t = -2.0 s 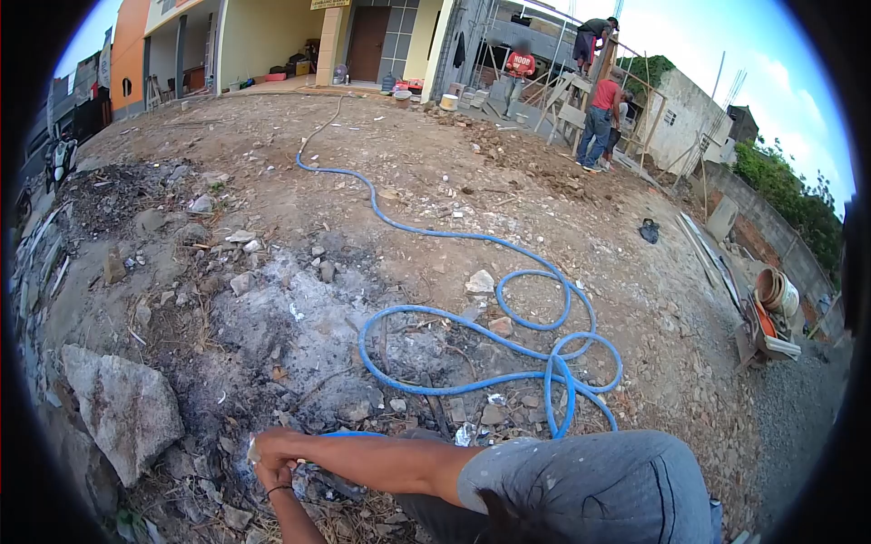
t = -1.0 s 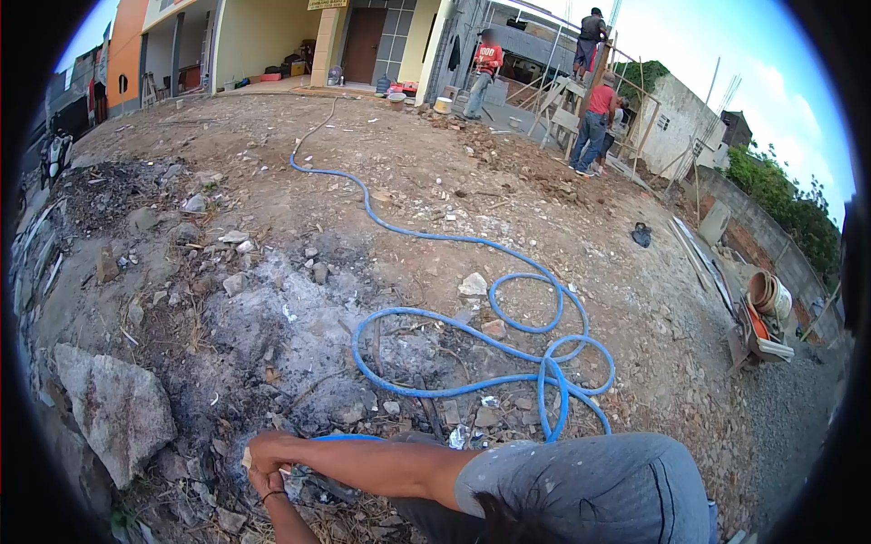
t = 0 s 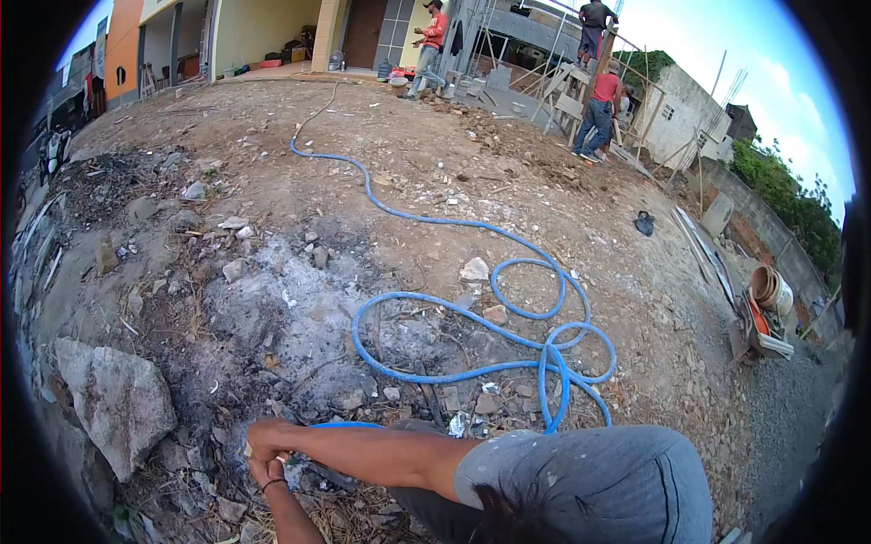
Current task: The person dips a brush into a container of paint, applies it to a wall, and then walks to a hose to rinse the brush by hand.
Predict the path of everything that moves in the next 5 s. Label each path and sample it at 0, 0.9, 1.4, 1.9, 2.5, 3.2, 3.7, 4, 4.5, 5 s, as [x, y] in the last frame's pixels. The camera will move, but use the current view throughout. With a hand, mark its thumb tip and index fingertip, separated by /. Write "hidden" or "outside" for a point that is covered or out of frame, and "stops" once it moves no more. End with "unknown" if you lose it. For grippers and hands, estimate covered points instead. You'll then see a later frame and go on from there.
blue hose with red tap nozzle: [547, 348] [544, 350] [543, 351] [543, 350] [544, 349] [542, 350] [540, 351] [540, 350] [539, 352] [431, 362]
left hand: [250, 439]/[254, 434] [249, 438]/[252, 432] [230, 447]/[247, 438] [231, 441]/[253, 432] [251, 435]/[255, 431] [252, 438]/[257, 434] [241, 442]/[248, 433] [238, 447]/[246, 434] [239, 440]/[253, 431] [258, 441]/[238, 427]
right hand: [274, 449]/[276, 449] [271, 451]/[277, 452] [273, 451]/[277, 453] [269, 452]/[276, 452] [271, 450]/[273, 452] [268, 448]/[269, 448] [270, 446]/[275, 450] [271, 447]/[274, 449] [270, 450]/[274, 452] [260, 434]/[273, 434]

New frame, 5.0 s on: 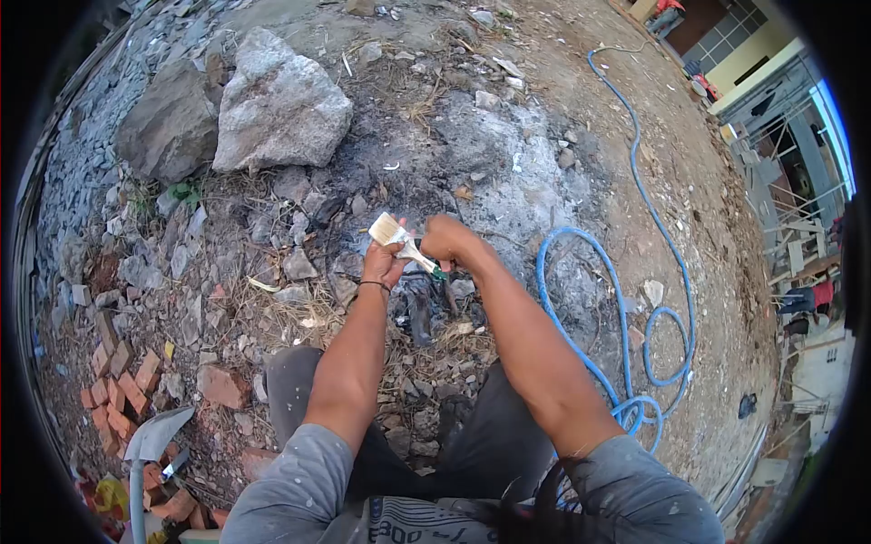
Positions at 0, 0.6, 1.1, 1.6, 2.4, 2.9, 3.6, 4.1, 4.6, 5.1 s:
white paintbrush with green handle tip: [406, 246] [409, 252] [409, 258] [408, 254] [407, 250] [408, 249] [396, 255] [411, 249] [411, 252] [414, 262]
blue hose with red tap nozzle: [625, 333] [618, 331] [616, 328] [616, 327] [616, 329] [615, 328] [614, 328] [618, 328] [619, 328] [647, 401]
left hand: [403, 242]/[395, 216] [408, 237]/[407, 225] [411, 243]/[401, 217] [408, 247]/[403, 223] [408, 251]/[398, 217] [408, 251]/[407, 223] [387, 230]/[399, 232] [412, 235]/[413, 231] [416, 243]/[414, 234] [417, 244]/[415, 231]
right hand: [426, 242]/[436, 252] [424, 245]/[424, 245] [426, 244]/[427, 245] [426, 245]/[430, 247] [416, 251]/[425, 259] [417, 249]/[425, 258] [429, 245]/[434, 254] [429, 242]/[435, 245] [425, 241]/[437, 250] [410, 255]/[429, 256]

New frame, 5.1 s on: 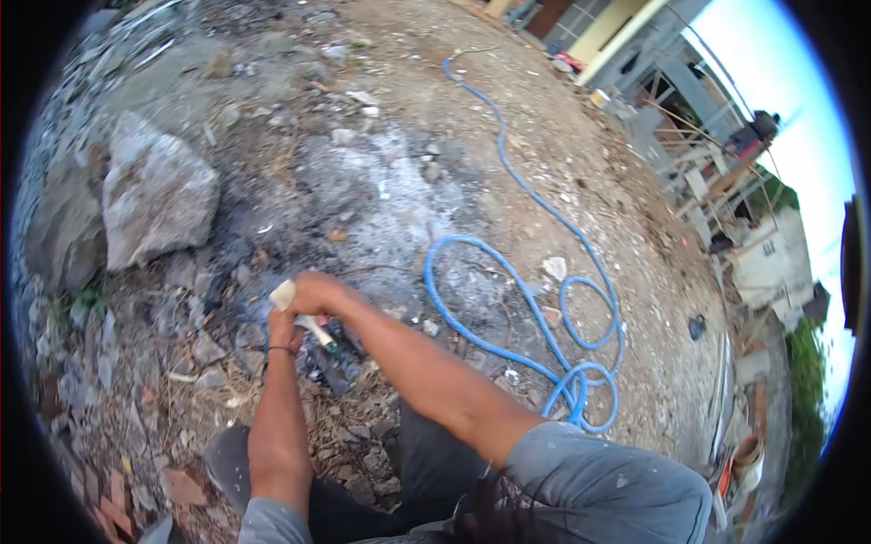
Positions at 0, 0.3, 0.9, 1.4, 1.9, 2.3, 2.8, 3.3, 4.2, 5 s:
white paintbrush with green handle tip: [303, 317] [309, 325] [304, 321] [287, 315] [291, 323] [289, 323] [291, 325] [288, 326] hidden [280, 311]
blue hose with red tap nozzle: [570, 374] [590, 370] [593, 369] [594, 371] [594, 369] [593, 369] [594, 368] [593, 368] [595, 369] [518, 326]
left hand: [300, 299]/[297, 287] [283, 295]/[290, 297] [278, 292]/[277, 285] [282, 293]/[278, 279] [251, 291]/[274, 293] [259, 291]/[277, 297] [254, 293]/[279, 294] [268, 293]/[285, 298] [269, 292]/[279, 291] [253, 283]/[275, 284]
right hand: [291, 313]/[309, 309] [308, 309]/[313, 313] [297, 313]/[314, 315] [306, 311]/[311, 315] [311, 317]/[313, 322] [305, 313]/[308, 321] [306, 315]/[311, 323] [302, 315]/[308, 323] [298, 327]/[308, 333] [309, 301]/[317, 303]

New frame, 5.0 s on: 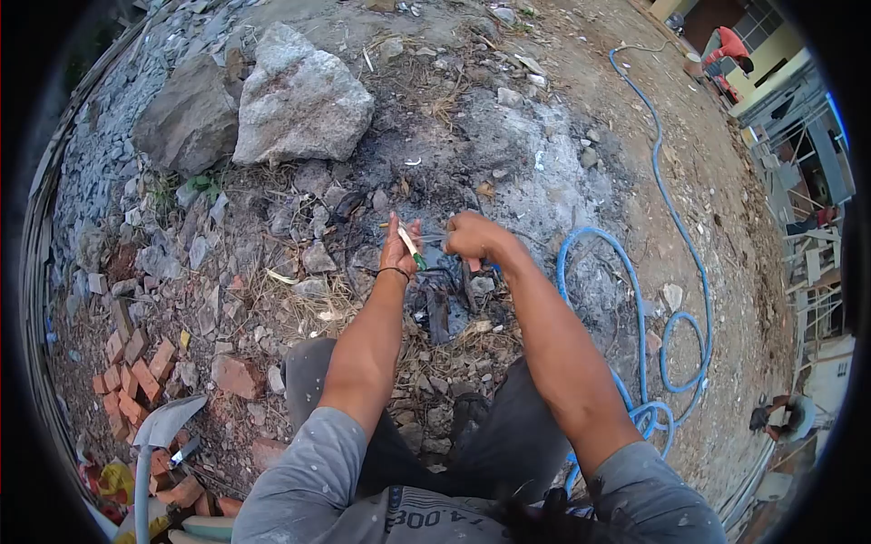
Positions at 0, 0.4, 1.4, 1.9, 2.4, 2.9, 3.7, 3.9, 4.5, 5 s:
white paintbrush with green handle tip: [410, 245] [427, 241] [432, 244] [435, 248] [433, 243] [432, 242] [432, 243] [431, 243] [423, 251] [424, 257]
left hand: [391, 210]/[412, 217] [426, 229]/[421, 218] [436, 232]/[429, 212] [439, 238]/[433, 221] [438, 240]/[434, 220] [438, 238]/[432, 216] [436, 238]/[427, 210] [435, 237]/[429, 213] [416, 227]/[419, 222] [406, 221]/[422, 225]

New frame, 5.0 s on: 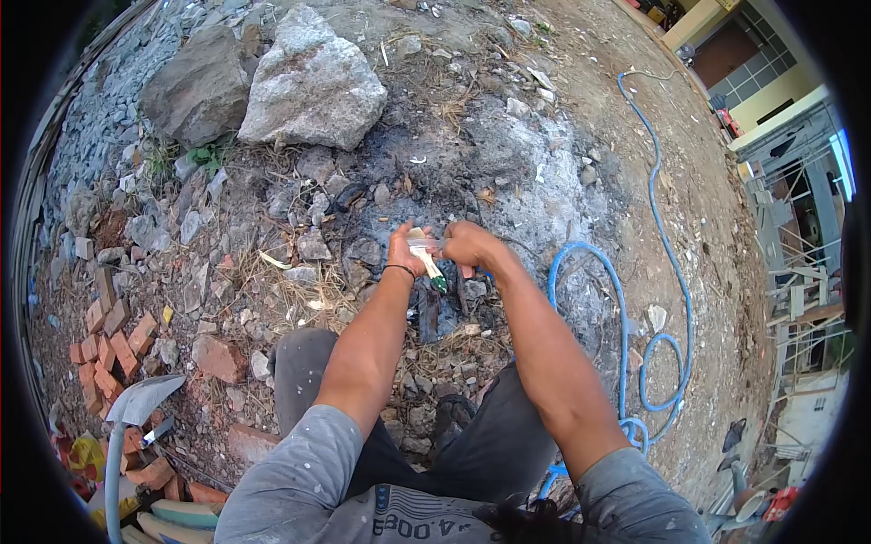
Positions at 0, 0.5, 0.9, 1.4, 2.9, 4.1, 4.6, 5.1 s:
white paintbrush with green handle tip: [423, 254] [440, 278] [471, 291] [468, 302] [449, 276] [461, 282] [476, 277] [441, 293]
blue hose with red tap nozzle: [625, 350] [631, 353] [638, 373] [635, 373] [622, 341] [638, 404] [638, 403] [653, 405]
left hand: [409, 217]/[425, 223] [422, 234]/[435, 242] [465, 245]/[474, 250] [474, 249]/[498, 264] [445, 241]/[451, 241] [461, 247]/[465, 238] [479, 244]/[480, 236] [441, 254]/[444, 257]
right hand: [448, 249]/[455, 254] [442, 237]/[448, 241] [447, 209]/[448, 221] [438, 222]/[439, 215] [442, 226]/[447, 220] [486, 259]/[493, 244] [485, 322]/[489, 311] [534, 303]/[545, 298]

